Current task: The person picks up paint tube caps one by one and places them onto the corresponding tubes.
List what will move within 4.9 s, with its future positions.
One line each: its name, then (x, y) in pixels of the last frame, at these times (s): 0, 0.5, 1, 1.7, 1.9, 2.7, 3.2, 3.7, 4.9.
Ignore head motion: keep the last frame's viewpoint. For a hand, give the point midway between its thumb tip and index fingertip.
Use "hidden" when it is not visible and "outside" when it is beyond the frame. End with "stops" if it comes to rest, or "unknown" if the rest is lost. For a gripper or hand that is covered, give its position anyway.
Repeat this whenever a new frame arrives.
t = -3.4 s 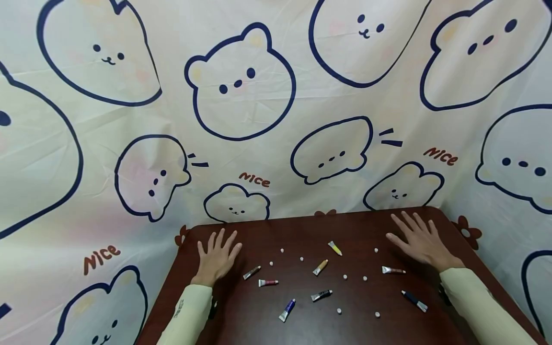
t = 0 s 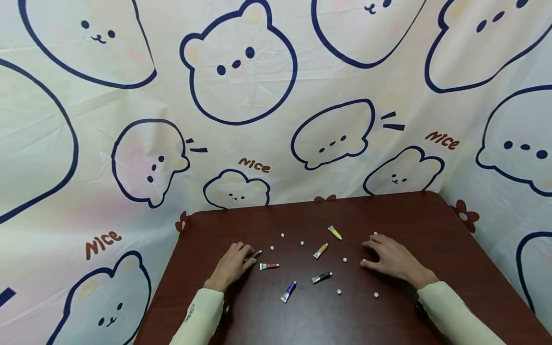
brown paint tube: (254, 256) (256, 256) (256, 256) (256, 254) (258, 253) (267, 253) (275, 252) (284, 252) (304, 257)
small white tube cap: (363, 261) (364, 261) (363, 260) (359, 259) (358, 258) (352, 255) (348, 252) (343, 250) (332, 253)
left hand: (249, 258) (249, 257) (250, 257) (249, 256) (252, 255) (262, 255) (269, 255) (278, 254) (300, 259)
right hand: (357, 255) (359, 259) (358, 262) (353, 261) (352, 259) (346, 257) (341, 254) (337, 252) (325, 255)

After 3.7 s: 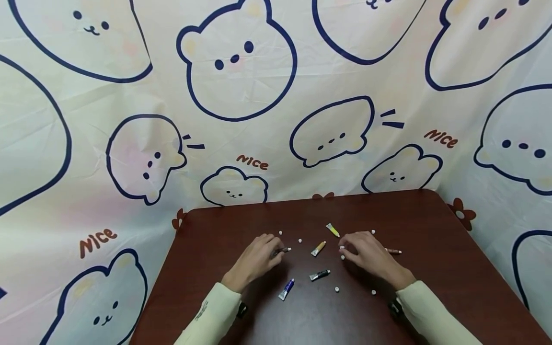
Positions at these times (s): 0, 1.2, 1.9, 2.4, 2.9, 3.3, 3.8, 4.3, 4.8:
brown paint tube: (283, 250) (302, 255) (311, 258) stops
small white tube cap: (342, 248) (331, 252) (325, 256) (322, 258) (317, 259) (322, 257) (318, 256) (323, 255) (324, 257)
left hand: (276, 252) (298, 257) (306, 260) (307, 261) stops
right hand: (335, 250) (323, 254) (318, 258) (316, 260) stops

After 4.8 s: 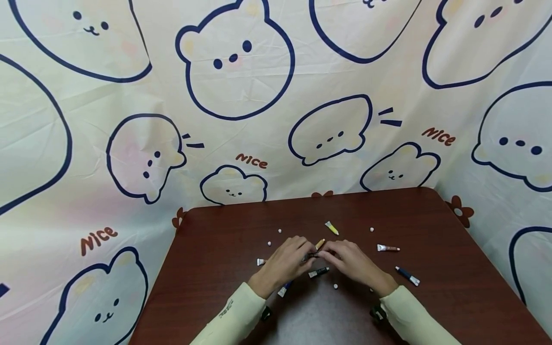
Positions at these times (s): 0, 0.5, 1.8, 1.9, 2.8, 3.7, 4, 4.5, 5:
brown paint tube: (312, 255) (314, 257) (315, 256) (315, 256) (313, 256) (301, 254) (289, 253) (268, 252) (253, 250)
small white tube cap: (322, 254) (323, 256) hidden hidden (318, 256) (308, 252) (295, 251) (275, 248) (261, 247)
left hand: (309, 257) (309, 258) (311, 257) (311, 257) (310, 258) (295, 255) (283, 254) (264, 254) (250, 252)
right hand: (312, 255) (315, 257) (317, 257) (316, 257) (316, 256) (320, 253) (322, 251) (328, 245) (331, 240)

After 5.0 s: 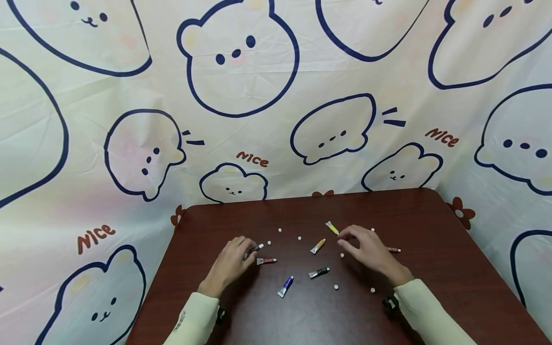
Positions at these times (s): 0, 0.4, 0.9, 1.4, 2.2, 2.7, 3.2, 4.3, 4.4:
brown paint tube: (254, 250) (241, 252) (233, 256) (226, 257) (223, 261) (223, 262) (223, 261) hidden hidden
small white tube cap: (261, 246) (248, 247) (239, 252) (233, 254) (229, 258) (230, 259) (229, 258) hidden hidden
left hand: (250, 251) (237, 252) (228, 257) (222, 259) (219, 263) (220, 264) (220, 262) (246, 256) (248, 256)
right hand: (332, 241) (341, 231) (351, 227) (356, 224) (361, 221) (363, 220) (364, 222) (364, 228) (363, 228)

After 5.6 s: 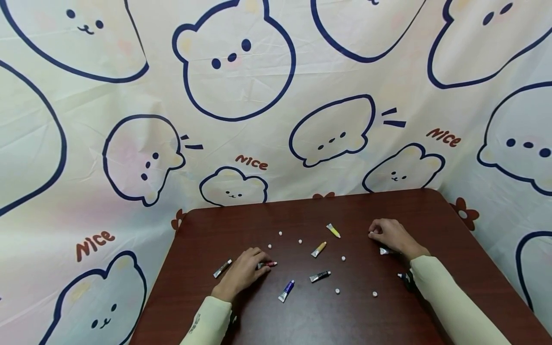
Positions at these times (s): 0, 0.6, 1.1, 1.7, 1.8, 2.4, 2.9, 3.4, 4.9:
red paint tube: (267, 265) (267, 265) (268, 264) (272, 259) (274, 259) (279, 257) (284, 257) (287, 257) (293, 258)
small white tube cap: (371, 233) (369, 232) (368, 232) (362, 235) (360, 236) (353, 238) (348, 242) (342, 245) (335, 248)
left hand: (265, 265) (262, 265) (260, 265) (266, 260) (268, 260) (274, 259) (277, 259) (280, 259) (287, 259)
right hand: (364, 235) (363, 234) (361, 235) (356, 236) (355, 237) (347, 240) (341, 244) (336, 248) (326, 251)

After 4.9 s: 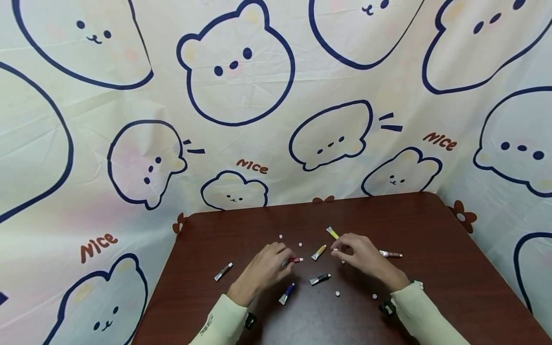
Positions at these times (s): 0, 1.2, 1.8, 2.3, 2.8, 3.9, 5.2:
red paint tube: (293, 261) (300, 263) (302, 266) (305, 267) stops
small white tube cap: (335, 250) (327, 258) (323, 261) (319, 266) stops
left hand: (287, 261) (293, 264) (297, 267) (299, 269) stops
right hand: (326, 253) (319, 261) (315, 264) (312, 268) stops

